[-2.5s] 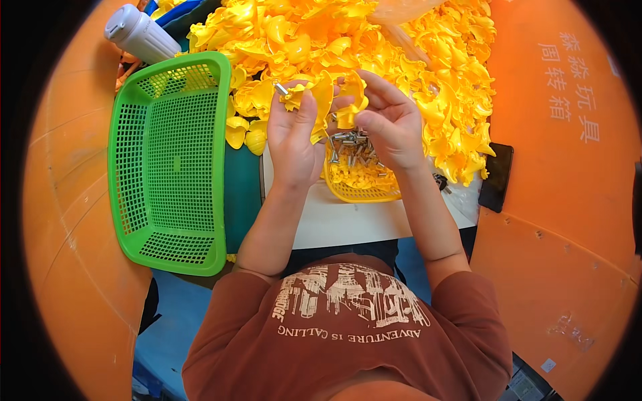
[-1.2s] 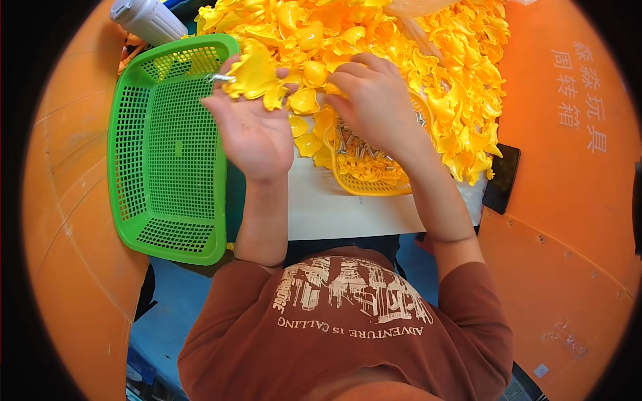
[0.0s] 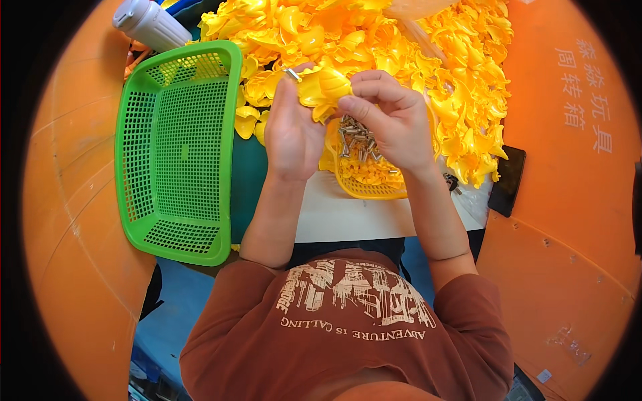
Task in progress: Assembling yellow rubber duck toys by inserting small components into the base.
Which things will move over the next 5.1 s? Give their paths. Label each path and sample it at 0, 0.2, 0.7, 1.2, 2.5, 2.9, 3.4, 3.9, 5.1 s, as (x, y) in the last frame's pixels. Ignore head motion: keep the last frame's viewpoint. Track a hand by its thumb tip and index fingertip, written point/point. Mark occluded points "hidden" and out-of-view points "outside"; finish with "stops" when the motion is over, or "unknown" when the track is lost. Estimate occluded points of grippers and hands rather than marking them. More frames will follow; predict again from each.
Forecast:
yellow duck body shell with screw: (317, 88) (314, 88) (323, 84) (325, 88) (330, 92) (346, 100) (344, 101) (349, 107) (365, 117)
yellow duck half shell: (330, 86) (321, 90) (316, 99) (316, 102) (384, 107) (389, 109) (378, 121) (365, 120) hidden
left hand: (281, 83)/(298, 65) (277, 83)/(310, 67) (260, 89)/(315, 69) (266, 89)/(320, 70) (300, 82)/(325, 66) (316, 84)/(344, 73) (315, 86)/(342, 74) (331, 96)/(346, 78) (353, 132)/(353, 85)
right hand: (343, 107)/(343, 100) (335, 108)/(336, 101) (328, 117)/(328, 107) (332, 119)/(331, 111) (386, 125)/(387, 81) (394, 124)/(399, 87) (376, 139)/(377, 95) (364, 151)/(375, 86) (396, 110)/(385, 82)

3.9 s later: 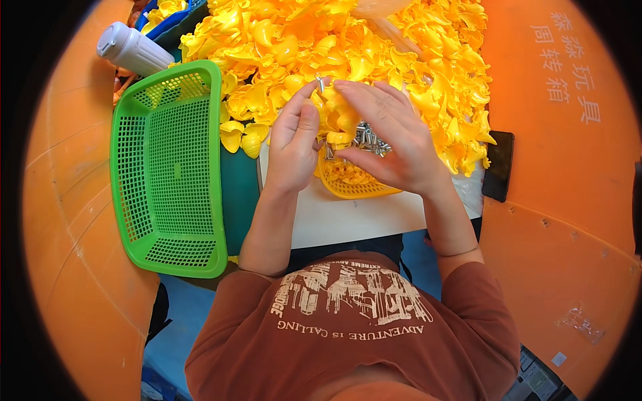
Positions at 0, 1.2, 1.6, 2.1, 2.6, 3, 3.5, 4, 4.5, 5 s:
yellow duck body shell with screw: (329, 110) (341, 118) (345, 120) (339, 112) (337, 109) (301, 100) (171, 143) stops
left hand: (310, 102)/(323, 83) (331, 134)/(329, 88) (342, 137)/(333, 93) (334, 130)/(313, 87) (318, 111)/(327, 78) (279, 118)/(272, 88) (266, 90)/(276, 75) (280, 84)/(281, 77) (262, 84)/(298, 68) (265, 84)/(307, 71)
right hand: (346, 151)/(347, 87) (372, 108)/(360, 82) (373, 107)/(356, 93) (361, 105)/(344, 87) (363, 85)/(336, 95) (326, 120)/(316, 103) (355, 61)/(352, 45) (337, 52)/(328, 41) (315, 91)/(292, 74) (357, 125)/(361, 113)

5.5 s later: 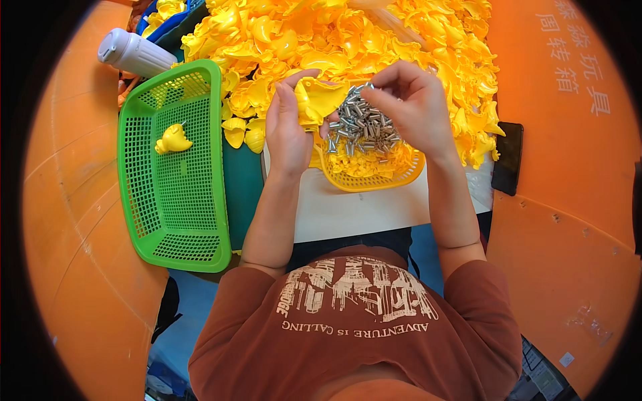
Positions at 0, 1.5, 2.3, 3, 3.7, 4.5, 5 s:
yellow duck body shell: (318, 101) (335, 114) (315, 100) (324, 106) (328, 111) (325, 115) (319, 109)
small silver screw: (367, 87) hidden (302, 75) (312, 78) (322, 82) (318, 89) (309, 83)
left hand: (274, 83)/(317, 73) (294, 86)/(334, 84) (274, 82)/(314, 77) (282, 84)/(321, 80) (292, 88)/(329, 84) (290, 96)/(321, 88) (280, 90)/(315, 82)
right hand: (363, 93)/(366, 87) (325, 75)/(329, 73) (362, 169)/(370, 165) (364, 164)/(370, 165) (353, 99)/(353, 88) (348, 104)/(336, 94) (343, 80)/(343, 62)

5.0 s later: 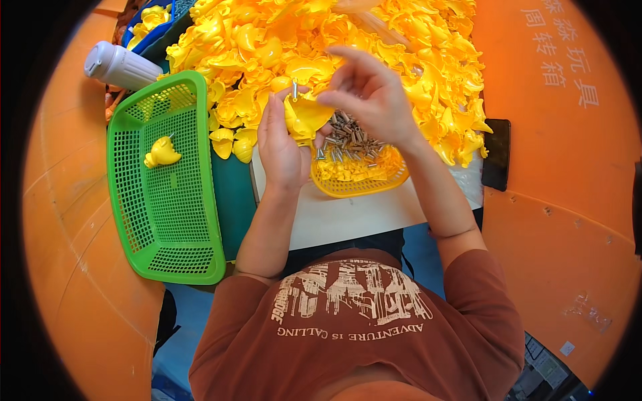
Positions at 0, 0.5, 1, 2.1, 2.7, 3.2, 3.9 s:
yellow duck body shell: (306, 117) (308, 117) (309, 135) (315, 110) (326, 112) (323, 120) (326, 119)
small silver screw: (295, 91) (288, 86) (298, 86) (295, 93) (314, 103) (305, 111) (309, 114)
yellow duck half shell: hidden (303, 102) (311, 143) hidden hidden hidden hidden
left hand: (266, 99)/(301, 89) (266, 97)/(300, 84) (279, 99)/(304, 85) (317, 127)/(308, 88) (344, 132)/(319, 88) (342, 142)/(319, 91) (351, 140)/(318, 91)
right hand: (330, 87)/(329, 69) (339, 98)/(338, 86) (318, 157)/(285, 115) (343, 93)/(337, 70) (345, 85)/(339, 75) (343, 88)/(334, 76) (342, 92)/(342, 81)

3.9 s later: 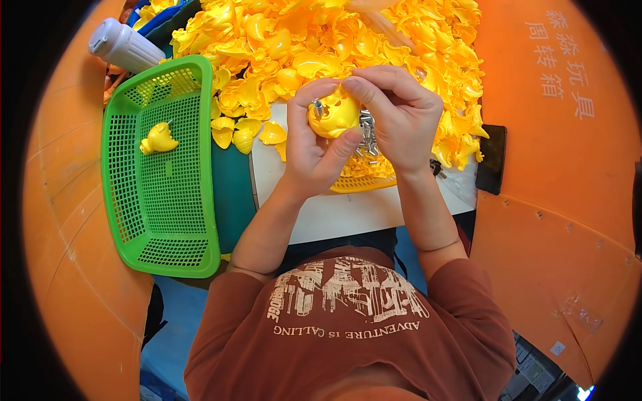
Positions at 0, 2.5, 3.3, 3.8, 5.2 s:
yellow duck body shell: (334, 112) (329, 98) (318, 90) (160, 127) (167, 200)
small silver screw: (318, 106) (302, 86) (283, 87) hidden hidden
left hand: (358, 135)/(327, 85) (327, 111)/(313, 73) (282, 95)/(302, 74) (144, 158)/(167, 101) (335, 97)/(333, 83)
right hand: (352, 87)/(353, 77) (347, 113)/(339, 78) (320, 119)/(336, 78) (405, 81)/(412, 64) (377, 95)/(372, 85)

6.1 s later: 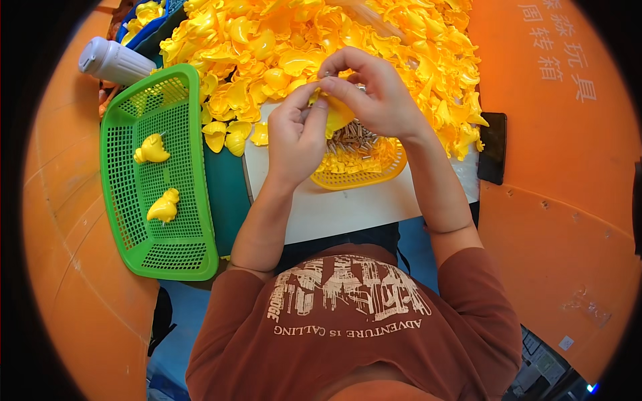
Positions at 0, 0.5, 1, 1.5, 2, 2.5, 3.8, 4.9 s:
yellow duck body shell: (336, 112) (269, 91) (290, 95) (313, 107) (309, 106) (285, 101) (273, 93) (286, 82)
small silver screw: (283, 76) (241, 74) (267, 74) (295, 84) (295, 84) (269, 81) (241, 85) (262, 83)
yellow duck half shell: hidden hidden hidden hidden hidden hidden (290, 72) (283, 97)
left hand: (323, 98)/(330, 84) (265, 79)/(260, 71) (288, 84)/(281, 76) (311, 98)/(304, 85) (309, 101)/(303, 86) (280, 96)/(279, 83) (261, 79)/(260, 74) (247, 86)/(282, 64)
right hand: (325, 85)/(324, 74) (340, 163)/(336, 159) (335, 145)/(335, 140) (325, 93)/(317, 83) (321, 97)/(314, 84) (290, 88)/(280, 72) (299, 91)/(296, 81) (298, 105)/(295, 102)

